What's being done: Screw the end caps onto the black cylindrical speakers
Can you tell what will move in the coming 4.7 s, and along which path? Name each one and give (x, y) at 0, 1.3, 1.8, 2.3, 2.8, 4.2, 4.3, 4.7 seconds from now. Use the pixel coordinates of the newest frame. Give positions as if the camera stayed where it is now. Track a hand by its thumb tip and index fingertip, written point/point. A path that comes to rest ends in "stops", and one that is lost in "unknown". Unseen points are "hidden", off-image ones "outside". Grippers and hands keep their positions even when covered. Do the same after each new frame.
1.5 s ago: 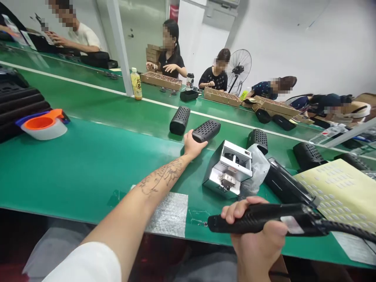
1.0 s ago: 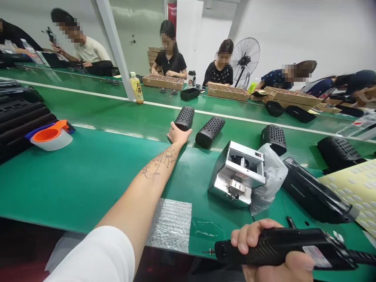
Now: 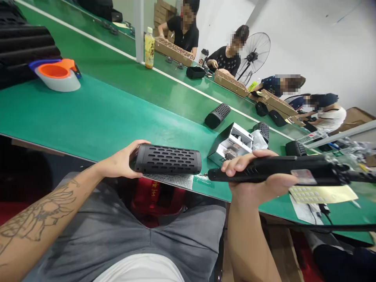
black corded electric screwdriver: (273, 169) (229, 153) (236, 153) (262, 146) (253, 164) (211, 150) (209, 152) (208, 152)
left hand: (145, 175)/(151, 145) (146, 176)/(152, 144) (145, 175)/(152, 144) (152, 178)/(153, 144) stops
right hand: (299, 175)/(252, 154) (222, 158)/(214, 151) (244, 152)/(224, 150) (269, 132)/(258, 140) (275, 163)/(237, 145) (207, 154)/(198, 152) (206, 158)/(198, 154) (200, 158)/(195, 152)

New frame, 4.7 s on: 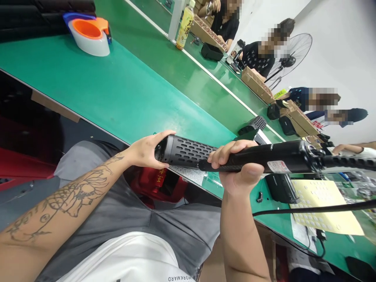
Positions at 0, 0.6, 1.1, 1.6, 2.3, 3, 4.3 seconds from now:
black cylindrical speaker: (187, 152) (190, 153) (191, 153) (186, 151) (184, 152) (190, 154) (195, 158)
black corded electric screwdriver: (258, 158) (292, 164) (300, 182) (238, 148) (219, 143) (305, 154) (318, 192)
left hand: (166, 164)/(174, 133) (167, 165)/(173, 134) (168, 165)/(174, 133) (172, 168)/(177, 134) (173, 167)/(178, 135) (178, 175)/(170, 142) (189, 171)/(200, 146)
right hand: (257, 164)/(232, 153) (307, 153)/(286, 158) (357, 194)/(283, 160) (243, 148)/(215, 142) (214, 162)/(194, 149) (370, 144)/(278, 134) (351, 199)/(297, 173)

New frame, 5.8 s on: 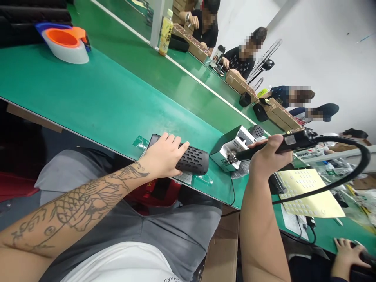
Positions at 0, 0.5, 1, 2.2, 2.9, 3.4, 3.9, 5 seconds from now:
black cylindrical speaker: (183, 157) (184, 157) (182, 157) (183, 156) (182, 157) (172, 160) (168, 159) (166, 160)
black corded electric screwdriver: (273, 146) (286, 159) (239, 153) (274, 143) (274, 164) (203, 136) (182, 130) (177, 137)
left hand: (180, 169)/(185, 143) (172, 169)/(188, 144) (173, 169)/(188, 145) (172, 167)/(187, 144) (185, 145)/(174, 146) (177, 150)/(173, 151) (178, 144)/(175, 148) (178, 143)/(176, 144)
right hand: (276, 131)/(267, 140) (303, 146)/(276, 148) (237, 151)/(219, 141) (279, 125)/(268, 136) (305, 153)/(273, 150) (191, 131)/(184, 125) (160, 124)/(168, 127) (161, 136)/(168, 130)

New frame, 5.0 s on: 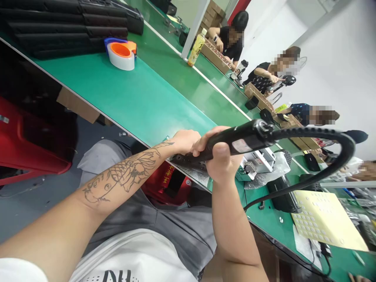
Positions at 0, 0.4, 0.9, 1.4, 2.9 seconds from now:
black cylindrical speaker: (189, 161) (199, 161) (196, 169) (201, 174) (216, 102)
black corded electric screwdriver: (229, 143) (308, 159) (289, 168) (330, 190) (227, 185)
left hand: (202, 147)/(199, 148) (177, 176)/(190, 156) (191, 199)/(209, 207) (182, 171)/(204, 161) (182, 99)/(181, 88)
right hand: (224, 141)/(215, 136) (314, 143)/(300, 150) (297, 156)/(282, 162) (353, 180)/(319, 176) (238, 179)/(229, 179)

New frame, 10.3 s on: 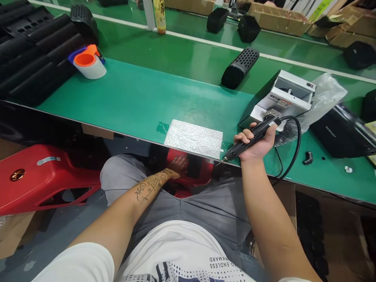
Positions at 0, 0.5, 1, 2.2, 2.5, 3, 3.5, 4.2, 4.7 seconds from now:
black corded electric screwdriver: (251, 137) (253, 137) (255, 139) (233, 113) stops
left hand: (185, 172)/(190, 164) (170, 157)/(169, 150) (97, 133)/(98, 136) (191, 144)/(190, 143) (195, 148)/(192, 146) (194, 143)/(193, 147) stops
right hand: (276, 120)/(254, 126) (278, 121)/(256, 126) (284, 125)/(258, 129) (264, 90)/(235, 100) (262, 92)/(233, 102) (261, 93)/(233, 102) (262, 92)/(234, 102) (258, 94)/(235, 102) (264, 91)/(235, 102)

